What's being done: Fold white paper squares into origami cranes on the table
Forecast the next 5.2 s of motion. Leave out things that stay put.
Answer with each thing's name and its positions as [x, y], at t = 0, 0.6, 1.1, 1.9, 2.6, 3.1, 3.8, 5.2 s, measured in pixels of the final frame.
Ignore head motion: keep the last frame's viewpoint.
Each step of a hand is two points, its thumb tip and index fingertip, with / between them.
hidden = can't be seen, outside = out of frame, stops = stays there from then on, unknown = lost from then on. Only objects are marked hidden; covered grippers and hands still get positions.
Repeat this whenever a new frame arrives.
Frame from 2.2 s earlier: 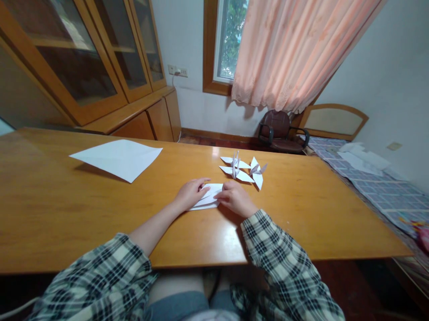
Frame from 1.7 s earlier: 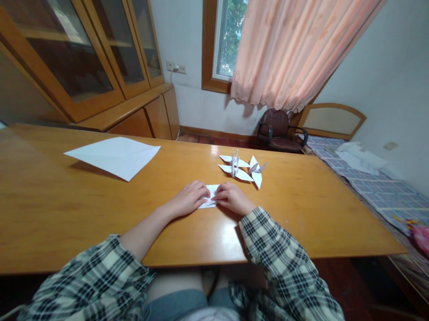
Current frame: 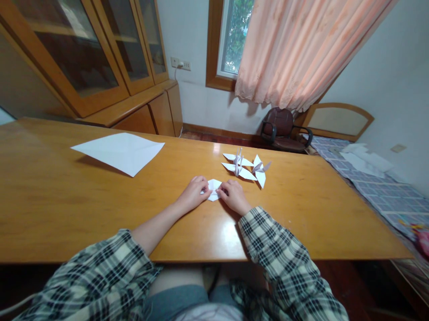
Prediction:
left hand: [211, 191]/[207, 194] [210, 190]/[208, 190] [210, 190]/[209, 190] [201, 192]/[209, 190] [208, 184]/[210, 178] [209, 184]/[212, 183] [208, 184]/[211, 185] [207, 190]/[210, 190]
right hand: [217, 191]/[220, 193] [218, 191]/[221, 192] [214, 190]/[220, 189] [225, 188]/[222, 188] [213, 186]/[213, 180] [219, 183]/[215, 183] [218, 186]/[214, 186] [217, 188]/[212, 187]

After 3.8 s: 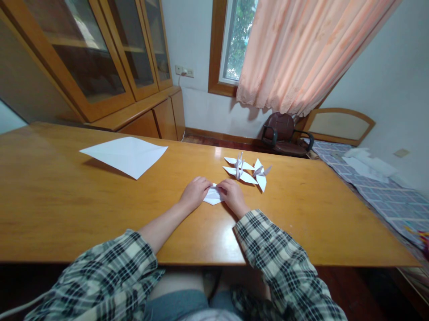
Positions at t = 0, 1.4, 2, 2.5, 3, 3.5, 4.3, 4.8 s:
left hand: [209, 187]/[212, 188] [209, 193]/[212, 193] [210, 193]/[211, 190] [209, 194]/[212, 190] [213, 196]/[212, 192] [214, 198]/[212, 185] [204, 188]/[211, 186] [210, 192]/[214, 193]
right hand: [220, 189]/[216, 189] [219, 191]/[214, 190] [226, 192]/[220, 192] [229, 192]/[223, 193] [216, 196]/[218, 187] [216, 196]/[219, 187] [218, 189]/[215, 188] [222, 194]/[215, 194]

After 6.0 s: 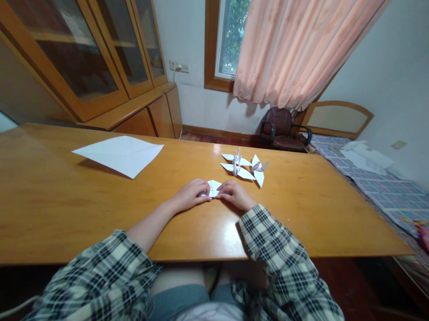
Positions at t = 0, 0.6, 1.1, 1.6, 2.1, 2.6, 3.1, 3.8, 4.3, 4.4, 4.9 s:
left hand: [211, 198]/[208, 196] [212, 193]/[206, 196] [211, 192]/[207, 195] [212, 192]/[209, 192] [204, 193]/[210, 194] [203, 193]/[210, 188] [207, 186]/[208, 182] [207, 185]/[210, 184] [205, 188]/[212, 185] [203, 189]/[212, 186] [205, 191]/[212, 189]
right hand: [217, 197]/[218, 197] [218, 193]/[221, 195] [217, 194]/[221, 195] [214, 193]/[219, 191] [222, 192]/[218, 190] [220, 186]/[218, 181] [215, 186]/[213, 181] [218, 184]/[214, 183] [218, 186]/[213, 186] [219, 188]/[213, 186] [218, 190]/[212, 188]

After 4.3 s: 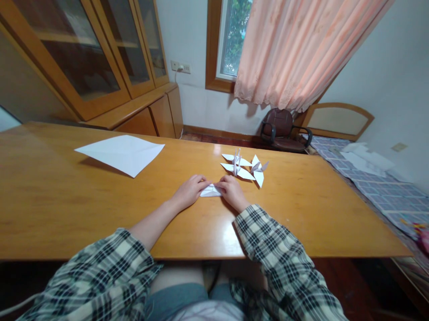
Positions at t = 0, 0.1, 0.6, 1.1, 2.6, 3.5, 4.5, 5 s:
partly folded white paper crane: [210, 191] [210, 191] [210, 190] [211, 190] [213, 192] [215, 175] [212, 178] [216, 170]
left hand: [205, 188]/[212, 185] [203, 188]/[212, 185] [205, 190]/[212, 189] [204, 190]/[210, 190] [213, 198]/[212, 188] [214, 180]/[205, 167] [211, 181]/[212, 185] [213, 181]/[216, 182]
right hand: [218, 186]/[213, 186] [219, 187]/[213, 186] [218, 190]/[212, 187] [219, 190]/[214, 187] [218, 186]/[217, 187] [223, 174]/[221, 178] [216, 180]/[217, 181] [217, 179]/[216, 181]

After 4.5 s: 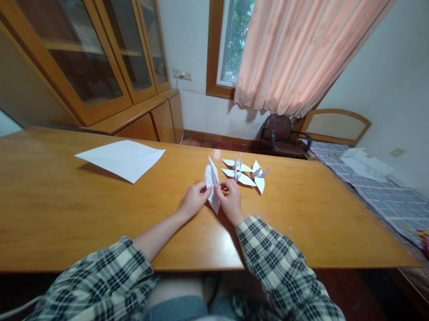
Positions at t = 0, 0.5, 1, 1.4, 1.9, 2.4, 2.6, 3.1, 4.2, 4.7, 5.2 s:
partly folded white paper crane: [213, 185] [217, 176] [219, 172] [218, 168] [219, 170] [219, 169] [220, 169] [220, 173] [222, 171] [226, 169] [226, 171]
left hand: [212, 187]/[213, 191] [215, 188]/[218, 189] [215, 182]/[222, 180] [214, 179]/[220, 174] [221, 185]/[223, 172] [219, 181]/[219, 171] [218, 180]/[221, 172] [217, 180]/[221, 184] [218, 185]/[222, 179] [221, 187]/[222, 171] [219, 186]/[223, 172]
right hand: [217, 186]/[218, 188] [218, 185]/[217, 188] [222, 184]/[217, 181] [219, 186]/[213, 177] [219, 188]/[214, 180] [221, 185]/[215, 179] [221, 185]/[215, 179] [224, 183]/[219, 180] [222, 186]/[219, 182] [223, 184]/[221, 180] [224, 185]/[223, 180]

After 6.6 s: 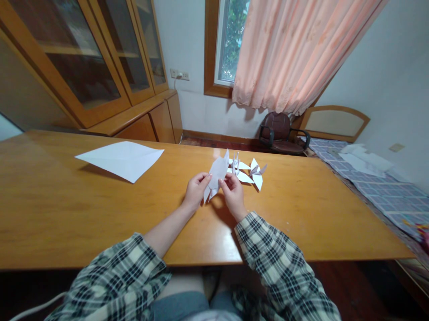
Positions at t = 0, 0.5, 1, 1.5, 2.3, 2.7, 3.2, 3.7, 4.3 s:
partly folded white paper crane: [217, 176] [220, 178] [220, 180] [219, 188] [215, 185] [213, 184] [209, 181] [206, 180] [202, 177]
left hand: [213, 175]/[212, 181] [218, 179]/[215, 180] [218, 181]/[214, 192] [219, 186]/[215, 193] [220, 187]/[216, 196] [218, 184]/[219, 192] [213, 178]/[214, 191] [209, 176]/[209, 189] [204, 173]/[205, 186]
right hand: [220, 180]/[222, 177] [224, 178]/[222, 179] [223, 179]/[222, 181] [221, 181]/[221, 182] [219, 183]/[221, 193] [218, 184]/[217, 194] [213, 188]/[216, 200] [210, 192]/[214, 201] [209, 192]/[215, 200]

